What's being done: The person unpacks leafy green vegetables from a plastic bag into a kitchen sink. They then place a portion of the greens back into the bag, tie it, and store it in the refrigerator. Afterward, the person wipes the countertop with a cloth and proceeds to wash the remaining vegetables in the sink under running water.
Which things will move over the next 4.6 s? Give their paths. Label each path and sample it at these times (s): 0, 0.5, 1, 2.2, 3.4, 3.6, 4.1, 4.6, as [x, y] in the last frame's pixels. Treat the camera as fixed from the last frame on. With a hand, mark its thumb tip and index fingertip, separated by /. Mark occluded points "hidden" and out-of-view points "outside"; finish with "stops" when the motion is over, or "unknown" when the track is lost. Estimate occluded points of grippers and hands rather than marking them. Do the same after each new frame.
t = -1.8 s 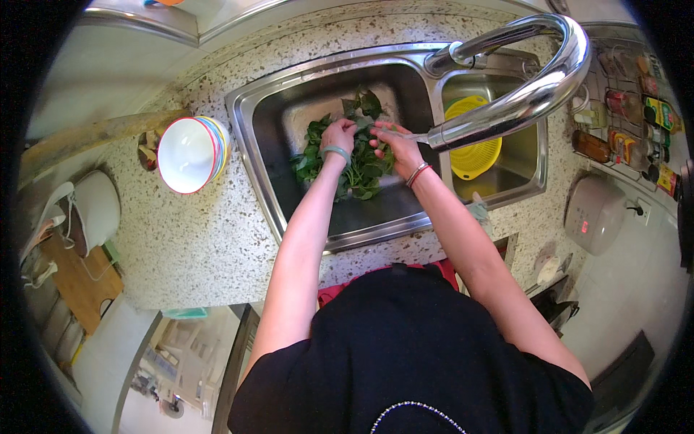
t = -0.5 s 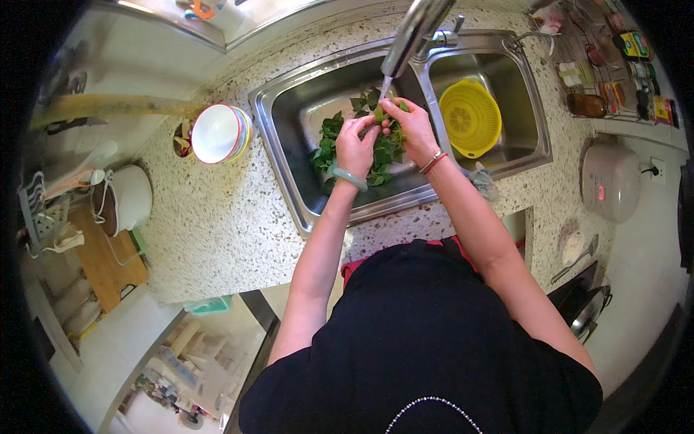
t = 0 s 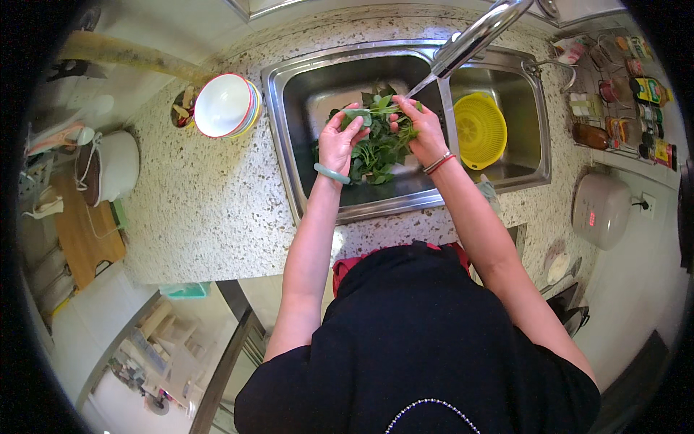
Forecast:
left hand: [358, 114]/[358, 104] [371, 106]/[375, 109] [389, 109]/[388, 107] [381, 104]/[380, 100] [389, 112]/[386, 105] [385, 104]/[383, 104] [375, 104]/[376, 105] [379, 107]/[373, 99]

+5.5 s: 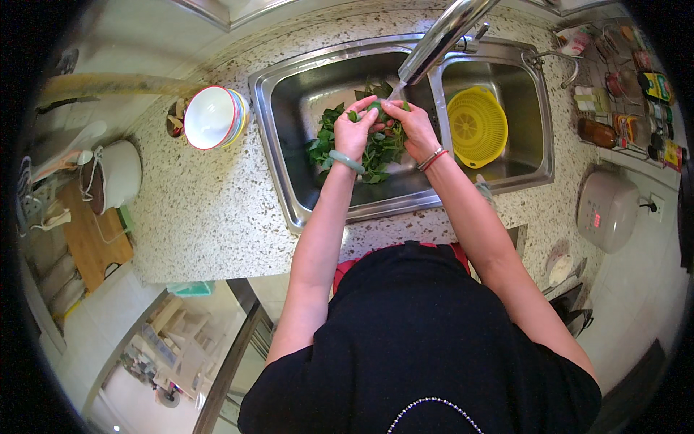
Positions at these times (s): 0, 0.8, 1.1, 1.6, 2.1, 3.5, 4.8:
left hand: [375, 107]/[374, 98] [383, 99]/[383, 88] [380, 104]/[378, 93] [364, 96]/[370, 92] [380, 98]/[381, 93] [360, 124]/[362, 118] [371, 113]/[369, 108]
right hand: [387, 103]/[384, 104] [385, 99]/[384, 105] [385, 95]/[384, 93] [389, 86]/[383, 97] [391, 102]/[396, 101] [379, 131]/[383, 126] [378, 132]/[380, 124]

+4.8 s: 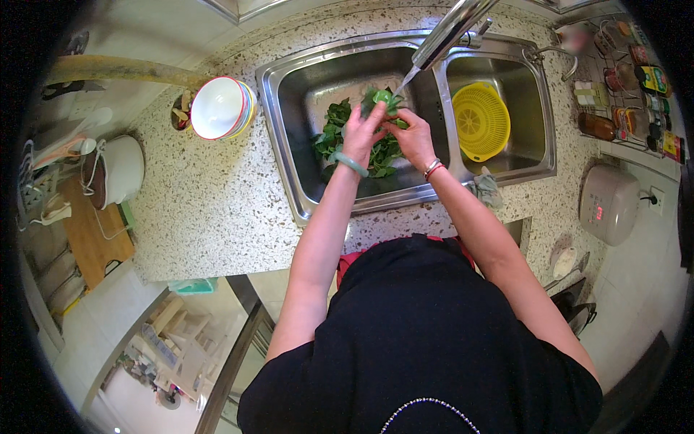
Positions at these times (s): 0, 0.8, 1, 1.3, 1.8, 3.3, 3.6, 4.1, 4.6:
handful of leafy greens: [385, 111] [386, 113] [393, 115] [396, 119] [400, 117] [385, 108] [403, 111] [395, 125] [475, 126]
left hand: [378, 105]/[375, 101] [377, 107]/[377, 105] [392, 114]/[384, 102] [376, 109]/[379, 105] [387, 93]/[387, 92] [357, 89]/[370, 84] [371, 94]/[388, 91] [361, 115]/[376, 109] [464, 96]/[471, 100]
right hand: [385, 125]/[386, 117] [391, 99]/[385, 108] [392, 98]/[389, 101] [406, 96]/[399, 100] [402, 109]/[394, 103] [412, 85]/[392, 82] [432, 96]/[414, 91] [416, 109]/[404, 103] [491, 116]/[482, 109]

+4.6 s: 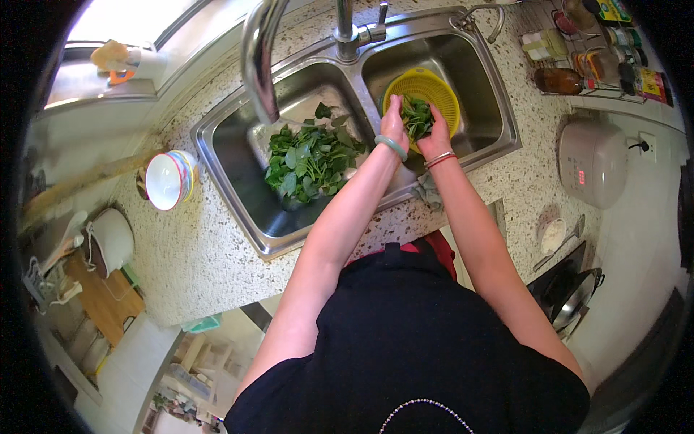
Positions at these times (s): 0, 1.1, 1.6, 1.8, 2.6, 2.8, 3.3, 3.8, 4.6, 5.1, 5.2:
small leafy green sprig: hidden hidden [335, 123] [330, 130] [325, 153] [327, 157] [322, 156] [316, 158] [308, 136] [338, 155] [347, 151]
left hand: [391, 92]/[404, 92] [315, 128]/[326, 121] [321, 126]/[325, 125] [320, 121]/[323, 124] [300, 143]/[315, 141] [319, 146]/[323, 142] [314, 148]/[317, 145] [305, 156]/[310, 151] [289, 130]/[296, 125] [303, 150]/[300, 146] [311, 146]/[306, 142]
right hand: [431, 102]/[420, 97] [337, 108]/[336, 107] [339, 115]/[344, 112] [330, 124]/[335, 125] [333, 145]/[333, 147] [332, 145]/[332, 147] [330, 144]/[331, 146] [330, 147]/[327, 145] [324, 118]/[325, 122] [335, 143]/[334, 143] [350, 135]/[347, 137]

